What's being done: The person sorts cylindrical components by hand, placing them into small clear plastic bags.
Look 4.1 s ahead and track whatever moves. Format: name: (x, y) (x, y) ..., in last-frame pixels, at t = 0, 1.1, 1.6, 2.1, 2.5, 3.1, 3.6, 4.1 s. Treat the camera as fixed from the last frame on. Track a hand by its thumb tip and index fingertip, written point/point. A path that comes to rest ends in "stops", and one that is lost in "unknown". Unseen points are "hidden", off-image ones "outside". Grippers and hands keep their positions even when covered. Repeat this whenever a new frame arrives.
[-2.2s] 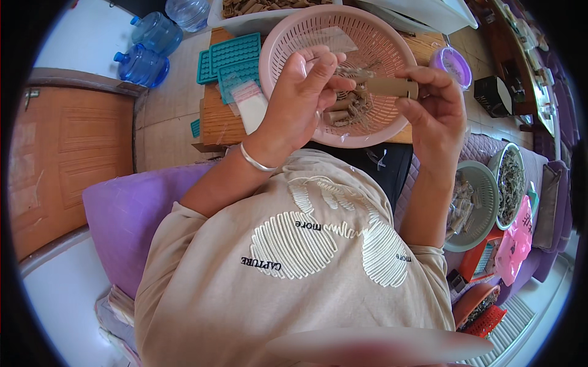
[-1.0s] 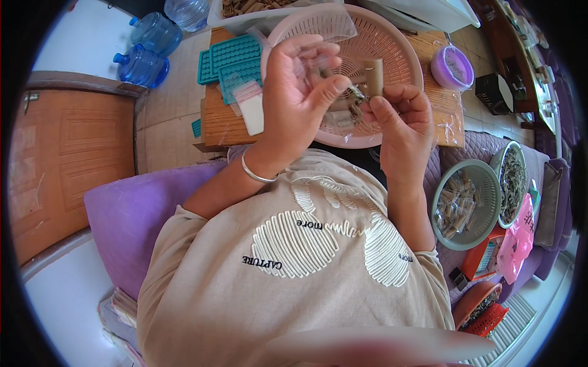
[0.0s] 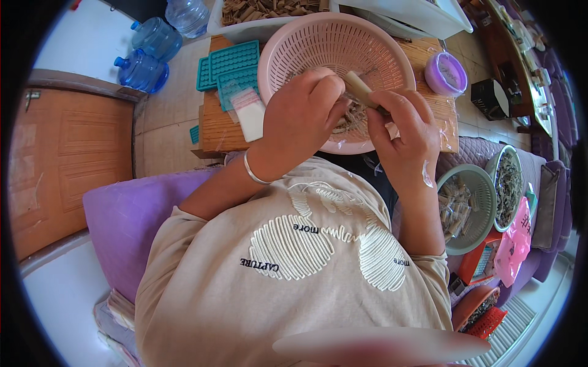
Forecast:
brown cylindrical tube with string: (361, 89) hidden (358, 120) (349, 140) (353, 139) (358, 124) (357, 133) (365, 137)
small clear plastic bag: hidden (351, 109) (357, 119) (349, 137) (352, 136) (357, 120) (358, 129) (364, 134)
left hand: (343, 103)/(339, 87) (353, 128)/(356, 85) (353, 124)/(354, 77) (349, 132)/(349, 82) (352, 133)/(353, 81) (355, 123)/(348, 90) (345, 117)/(347, 110) (328, 102)/(333, 113)
right hand: (374, 114)/(377, 98) (363, 105)/(369, 91) (384, 97)/(388, 84) (367, 108)/(367, 98) (367, 109)/(369, 98) (390, 118)/(387, 117) (378, 120)/(390, 111) (395, 111)/(394, 104)

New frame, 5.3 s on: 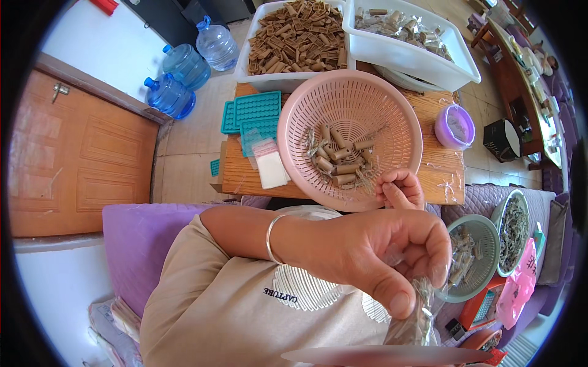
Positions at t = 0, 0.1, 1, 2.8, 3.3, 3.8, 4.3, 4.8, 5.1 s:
brown cylindrical tube with string: (411, 323) (413, 330) (433, 270) hidden hidden hidden hidden hidden hidden
small clear plastic bag: (413, 312) (417, 318) (436, 264) hidden hidden hidden hidden hidden hidden
brown cylindrical tube with string: (364, 145) (364, 145) (364, 145) (364, 145) (359, 138) (353, 129) (351, 166) (379, 148) (366, 140)
small clear plastic bag: hidden hidden hidden (361, 168) (334, 142) (323, 122) (344, 108) (353, 121) (353, 136)
left hand: (404, 316)/(439, 270) (407, 325)/(443, 276) (429, 267)/(443, 208) (349, 187)/(355, 172) (326, 165)/(330, 150) (333, 130)/(337, 125) (343, 130)/(346, 118) (353, 139)/(349, 135) (354, 159)/(350, 151)
right hand: (385, 183)/(387, 177) (380, 183)/(382, 178) (423, 228)/(417, 193) (362, 186)/(384, 157) (384, 132)/(377, 125) (374, 136)/(374, 123) (366, 158)/(370, 150) (386, 162)/(395, 155) (377, 154)/(382, 145)

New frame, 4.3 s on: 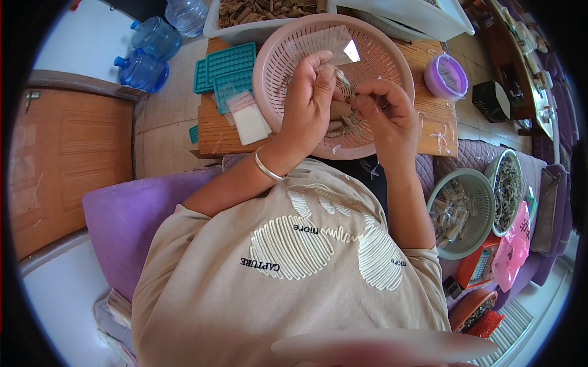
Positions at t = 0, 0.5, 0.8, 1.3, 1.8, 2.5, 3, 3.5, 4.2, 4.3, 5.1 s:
brown cylindrical tube with string: (340, 109) (371, 88) (356, 79) (348, 90) (346, 97) (351, 119) (352, 111) (350, 131) (352, 135) (351, 138) (357, 157)
small clear plastic bag: (329, 48) (340, 62) (341, 78) (342, 103) (348, 106) (348, 119) (354, 108) (352, 126) (353, 130) (353, 131) (352, 149)
left hand: (329, 70)/(332, 60) (341, 80)/(336, 77) (343, 103)/(338, 94) (343, 102)/(342, 74) (356, 115)/(351, 79) (356, 99)/(359, 87) (361, 129)/(356, 71) (352, 145)/(361, 85) (357, 137)/(358, 106) (353, 135)/(356, 109) (335, 133)/(342, 117)
right hand: (357, 100)/(360, 91) (380, 103)/(390, 95) (370, 94)/(375, 84) (365, 102)/(366, 91) (366, 100)/(366, 89) (366, 105)/(368, 98) (382, 96)/(386, 88) (390, 95)/(391, 92) (373, 125)/(376, 126) (368, 125)/(373, 123) (382, 131)/(381, 122)

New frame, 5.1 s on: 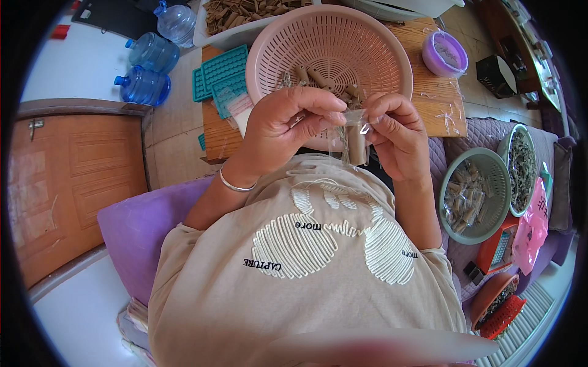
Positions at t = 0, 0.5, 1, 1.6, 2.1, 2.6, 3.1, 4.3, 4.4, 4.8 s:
brown cylindrical tube with string: (356, 145) (453, 167) hidden hidden hidden hidden hidden hidden hidden hidden
small clear plastic bag: (349, 138) (454, 161) hidden hidden hidden hidden hidden hidden hidden hidden
bunch of clear plastic bags: hidden (248, 117) (249, 115) (233, 116) (279, 97) (313, 101) (324, 116) (300, 100) (301, 97) (296, 112)
small clear plastic bag: hidden hidden hidden hidden hidden hidden hidden (334, 116) (337, 110) (343, 102)
left hand: (330, 123)/(334, 106) (220, 101)/(221, 90) (256, 127)/(235, 125) (239, 130)/(234, 133) (279, 128)/(266, 128) (312, 127)/(279, 90) (312, 95)/(334, 82) (327, 105)/(327, 84) (327, 103)/(326, 84) (321, 114)/(320, 91)
right hand: (379, 115)/(377, 106) (466, 161)/(474, 153) (410, 156)/(416, 142) (337, 167)/(337, 154) (276, 134)/(296, 81) (324, 109)/(333, 86) (338, 117)/(342, 99) (347, 129)/(353, 108) (345, 127)/(352, 105) (353, 120)/(368, 95)

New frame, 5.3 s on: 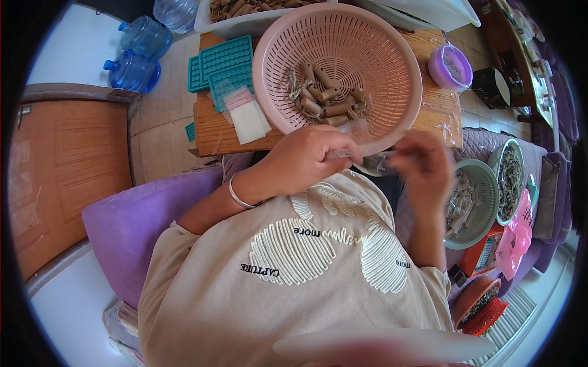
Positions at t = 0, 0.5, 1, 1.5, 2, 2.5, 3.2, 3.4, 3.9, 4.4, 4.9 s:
bunch of clear plastic bags: (338, 154) (272, 92) (314, 75) (337, 99) (351, 99) (352, 89) (348, 83) (348, 85) (340, 65) (330, 79) (349, 87)
small clear plastic bag: (369, 154) (316, 84) (332, 59) (368, 78) (374, 88) (378, 90) (365, 75) (364, 77) (365, 52) (375, 53) (366, 69)
brown cylindrical tube with string: (359, 95) (376, 77) (400, 50) (415, 65) (412, 74) (426, 74) (391, 84) (393, 81) (433, 84) (413, 94) (428, 89)
left hand: (341, 166)/(353, 156) (295, 89)/(300, 88) (348, 87)/(324, 66) (362, 91)/(354, 82) (377, 119)/(365, 90) (378, 109)/(369, 88) (362, 105)/(356, 81) (360, 106)/(355, 80) (365, 93)/(345, 59) (368, 86)/(353, 62) (360, 99)/(355, 80)
right hand: (400, 153)/(414, 131) (364, 93)/(367, 81) (391, 68)/(403, 54) (410, 86)/(426, 76) (410, 95)/(422, 85) (423, 95)/(435, 84) (394, 101)/(402, 87) (397, 97)/(406, 86) (429, 102)/(444, 95) (405, 116)/(426, 111) (415, 107)/(433, 109)

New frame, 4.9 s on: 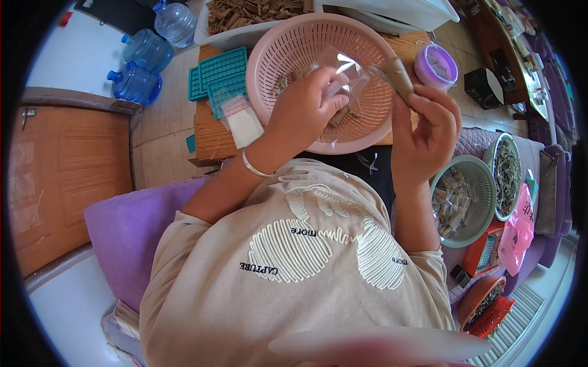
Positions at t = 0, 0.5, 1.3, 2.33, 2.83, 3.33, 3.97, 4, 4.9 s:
bunch of clear plastic bags: (333, 88) (346, 101) (329, 91) (328, 102) (323, 110) (335, 135) (333, 131) (333, 131) (311, 116)
small clear plastic bag: (347, 70) (346, 82) (343, 104) (342, 126) (343, 138) (350, 160) (345, 158) (346, 158) (341, 142)
brown cylindrical tube with string: (400, 79) (356, 83) (343, 107) (341, 132) (340, 146) (345, 165) (341, 160) (341, 160) (341, 144)
left hand: (343, 98)/(338, 81) (339, 101)/(337, 87) (348, 113)/(342, 78) (349, 122)/(345, 76) (352, 133)/(337, 77) (356, 157)/(352, 94) (352, 151)/(343, 88) (351, 152)/(344, 90) (339, 126)/(333, 115)
right hand: (391, 98)/(407, 97) (374, 100)/(375, 91) (362, 102)/(361, 90) (357, 106)/(357, 95) (372, 119)/(373, 108) (393, 106)/(395, 97) (361, 126)/(362, 119) (363, 124)/(364, 117) (358, 135)/(363, 131)

